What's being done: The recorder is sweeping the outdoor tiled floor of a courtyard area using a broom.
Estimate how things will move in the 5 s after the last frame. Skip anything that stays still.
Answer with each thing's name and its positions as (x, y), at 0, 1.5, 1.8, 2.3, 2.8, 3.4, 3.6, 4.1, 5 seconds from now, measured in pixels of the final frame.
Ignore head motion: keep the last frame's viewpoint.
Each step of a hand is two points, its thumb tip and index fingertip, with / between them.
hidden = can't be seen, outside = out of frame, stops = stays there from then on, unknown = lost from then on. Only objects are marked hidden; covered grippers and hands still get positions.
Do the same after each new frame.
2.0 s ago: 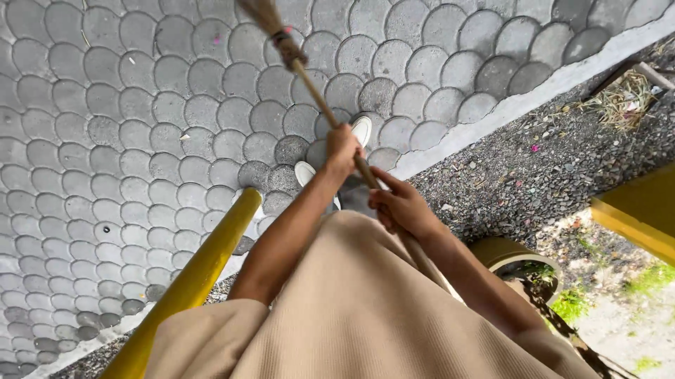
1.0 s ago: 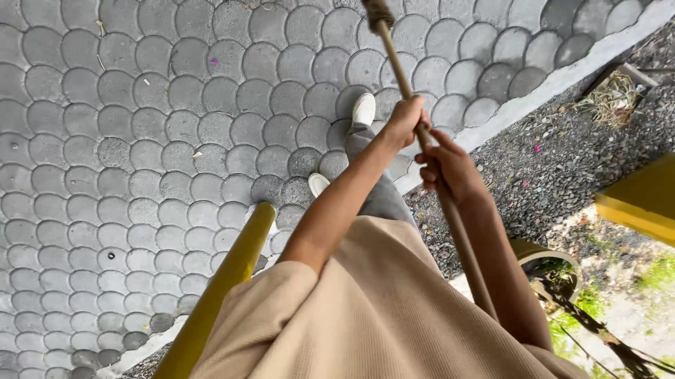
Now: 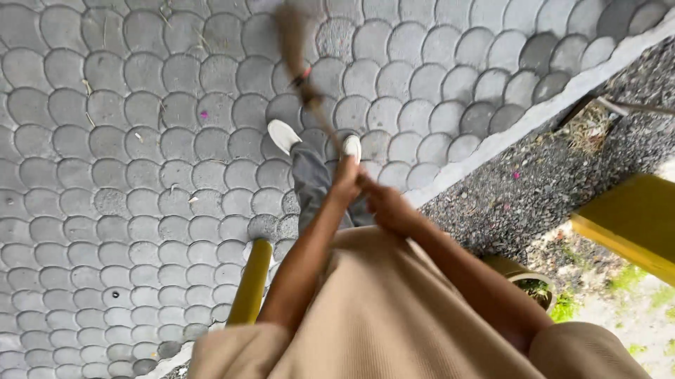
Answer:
wooden-handled stick broom: (333, 139) (292, 66) (200, 71) (256, 51) outside outside outside outside outside
clump of green leaves and twigs: hidden hidden hidden hidden outside outside outside outside (55, 8)
left hand: (358, 144)/(363, 154) (322, 84)/(331, 92) (250, 91)/(261, 99) (306, 82)/(310, 91) outside outside outside outside outside
right hand: (374, 184)/(364, 180) (316, 117)/(315, 97) (251, 129)/(246, 107) (293, 105)/(291, 85) outside outside outside outside outside

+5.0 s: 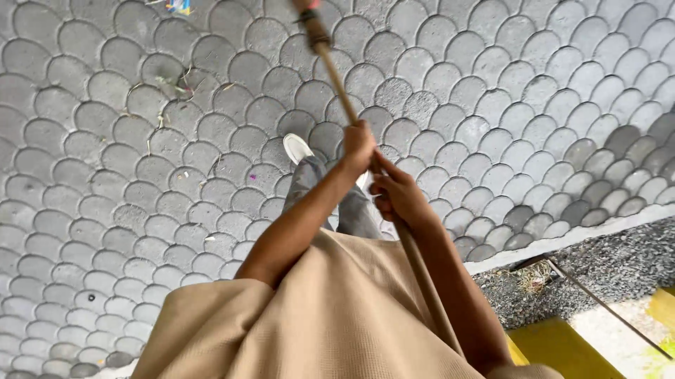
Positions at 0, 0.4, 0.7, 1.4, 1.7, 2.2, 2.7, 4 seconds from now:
wooden-handled stick broom: (347, 105) (326, 103) (264, 102) (305, 38) outside outside (369, 54) (401, 101)
left hand: (370, 123)/(372, 134) (344, 119)/(350, 130) (286, 116)/(298, 129) (330, 68)/(335, 76) outside/(445, 21) (335, 32)/(345, 45) (386, 82)/(389, 96) (416, 128)/(414, 135)
right hand: (377, 174)/(376, 149) (348, 155)/(345, 140) (301, 159)/(299, 136) (349, 79)/(341, 60) (463, 15)/outside (370, 43)/(363, 22) (396, 104)/(393, 88) (409, 179)/(416, 150)

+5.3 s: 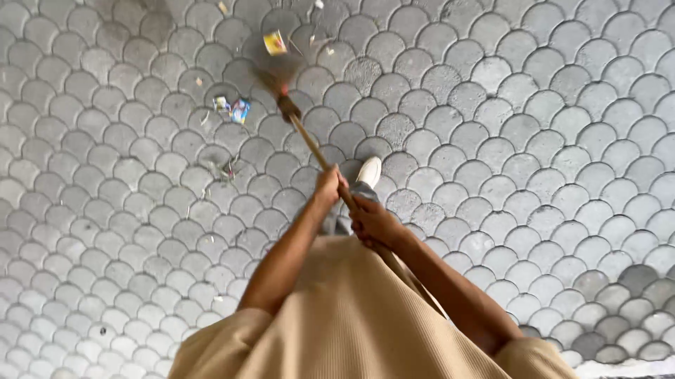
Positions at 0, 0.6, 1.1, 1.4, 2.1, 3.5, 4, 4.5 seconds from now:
wooden-handled stick broom: (319, 155) (403, 146) (446, 123) (392, 151) (385, 173) (297, 72) (416, 41) (427, 41)
left hand: (337, 170)/(344, 181) (420, 167)/(420, 174) (454, 149)/(456, 157) (408, 173)/(406, 173) (404, 190)/(406, 202) (300, 107)/(295, 86) (423, 64)/(410, 72) (429, 79)/(415, 78)
right hand: (356, 215)/(353, 201) (426, 200)/(418, 200) (462, 197)/(464, 180) (413, 195)/(412, 211) (387, 250)/(389, 240) (333, 125)/(327, 110) outside/(660, 160) (594, 167)/(555, 199)

